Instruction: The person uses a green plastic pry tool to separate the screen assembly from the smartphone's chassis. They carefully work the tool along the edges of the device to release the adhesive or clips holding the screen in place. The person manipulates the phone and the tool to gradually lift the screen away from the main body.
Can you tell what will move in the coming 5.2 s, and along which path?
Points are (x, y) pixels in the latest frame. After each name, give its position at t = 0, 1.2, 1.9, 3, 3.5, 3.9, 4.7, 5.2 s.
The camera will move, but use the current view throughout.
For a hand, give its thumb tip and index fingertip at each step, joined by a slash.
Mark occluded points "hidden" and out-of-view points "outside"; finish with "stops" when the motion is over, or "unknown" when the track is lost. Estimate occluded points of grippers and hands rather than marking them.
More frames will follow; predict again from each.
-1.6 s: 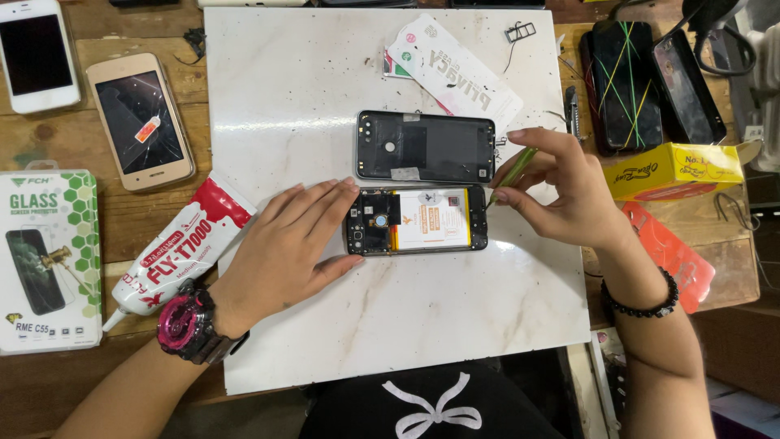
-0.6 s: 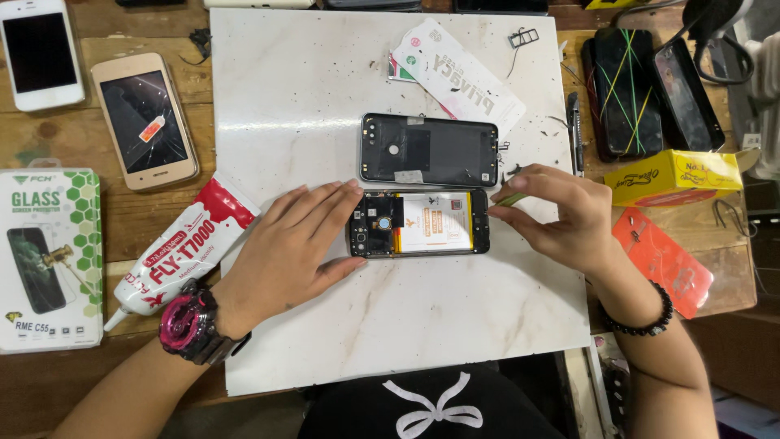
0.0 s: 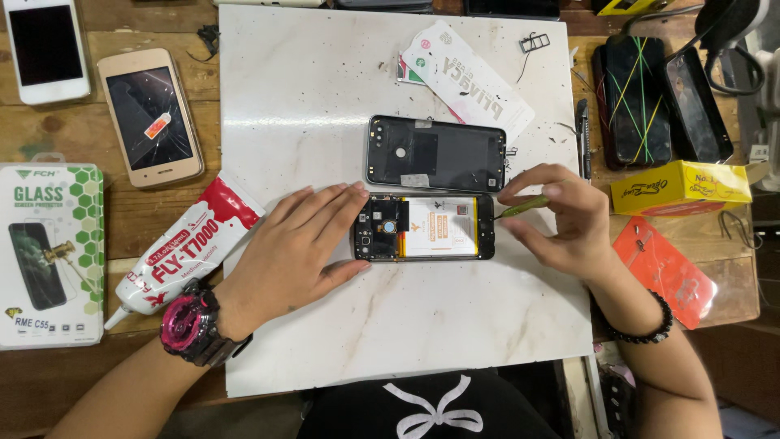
right hand: (507, 225)/(545, 188) (503, 220)/(544, 190) (512, 217)/(557, 179) (507, 221)/(538, 178) (506, 221)/(547, 172) (506, 234)/(541, 195) (500, 233)/(527, 182) (499, 233)/(532, 182)

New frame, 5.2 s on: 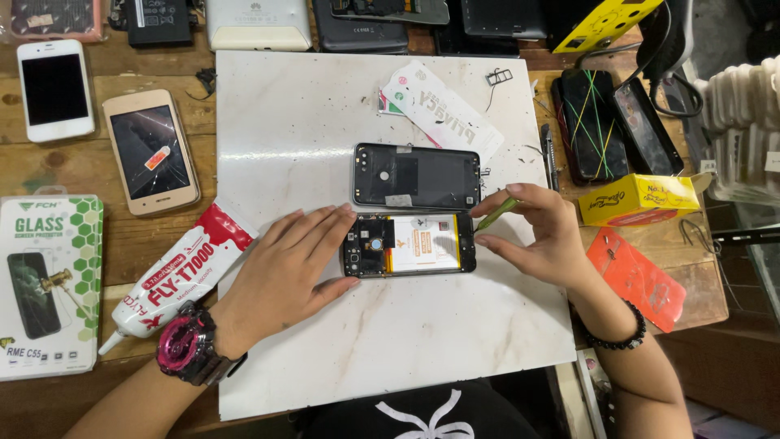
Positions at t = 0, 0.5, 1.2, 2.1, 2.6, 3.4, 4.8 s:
green precision screwdriver: (496, 213) (503, 203) (542, 198) (543, 182) (509, 195) (506, 207) (490, 222)
right hand: (483, 242)/(508, 192) (492, 225)/(515, 173) (506, 196)/(502, 193) (515, 187)/(510, 188) (482, 217)/(503, 166) (476, 222)/(518, 180) (486, 237)/(495, 211)

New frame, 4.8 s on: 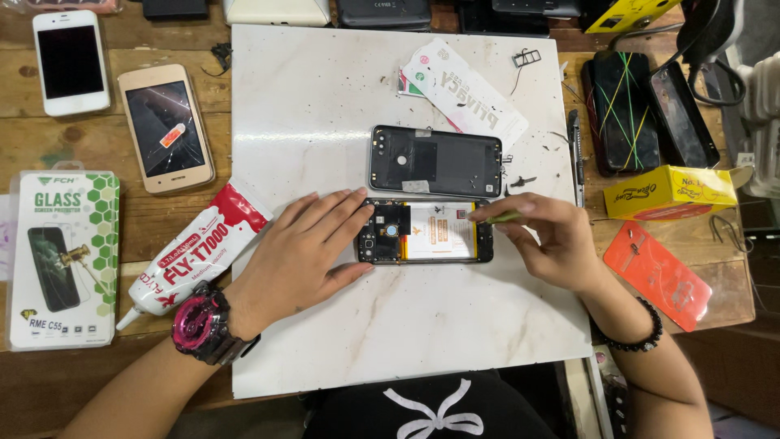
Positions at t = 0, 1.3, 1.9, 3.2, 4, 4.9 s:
green precision screwdriver: (507, 216) (510, 209) (511, 207) (532, 187) (557, 163) (533, 192)
right hand: (501, 231)/(514, 204) (491, 223)/(519, 186) (501, 223)/(523, 191) (506, 207)/(508, 172) (529, 168)/(530, 163) (513, 202)/(507, 194)

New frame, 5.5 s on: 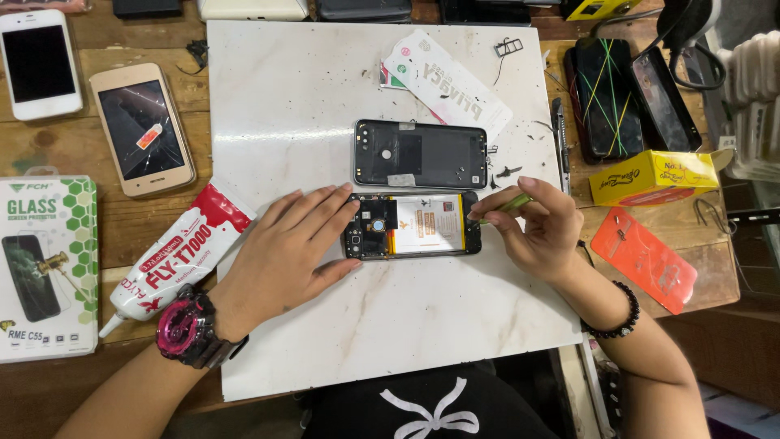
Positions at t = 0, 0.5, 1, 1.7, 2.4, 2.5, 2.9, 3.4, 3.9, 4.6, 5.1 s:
green precision screwdriver: (509, 205) (502, 217) (496, 222) (491, 218) (489, 223) (486, 222) (491, 214) (498, 231) (489, 226) (491, 220) (492, 216)
right hand: (489, 211)/(520, 177) (480, 224)/(509, 193) (484, 230)/(505, 210) (484, 226)/(492, 194) (476, 247)/(493, 206) (472, 242)/(497, 202) (484, 229)/(501, 192) (485, 242)/(494, 222) (487, 236)/(489, 206) (487, 234)/(500, 201) (482, 237)/(503, 193)

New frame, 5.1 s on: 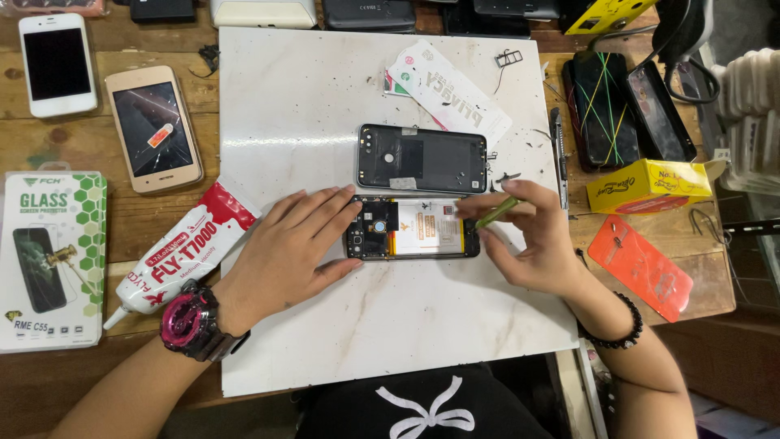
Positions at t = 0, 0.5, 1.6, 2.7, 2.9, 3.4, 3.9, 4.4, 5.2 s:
green precision screwdriver: (496, 213) (499, 207) (545, 173) (527, 191) (515, 200) (512, 206) (510, 220) stops
right hand: (485, 235)/(506, 191) (488, 228)/(508, 178) (527, 181)/(519, 166) (506, 205)/(550, 143) (497, 213)/(529, 165) (494, 218)/(524, 177) (496, 226)/(520, 197) (493, 227)/(518, 202) (491, 242)/(524, 200)

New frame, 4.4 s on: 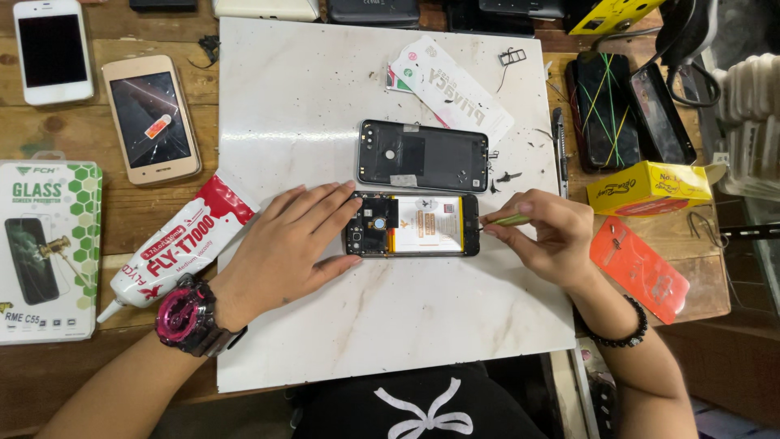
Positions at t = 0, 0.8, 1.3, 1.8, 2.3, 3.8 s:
green precision screwdriver: (511, 221) (509, 220) (507, 217) (508, 219) (507, 216) (555, 183)
right hand: (492, 228)/(518, 203) (489, 242)/(525, 201) (485, 233)/(519, 189) (483, 235)/(519, 194) (488, 233)/(515, 192) (526, 181)/(520, 174)

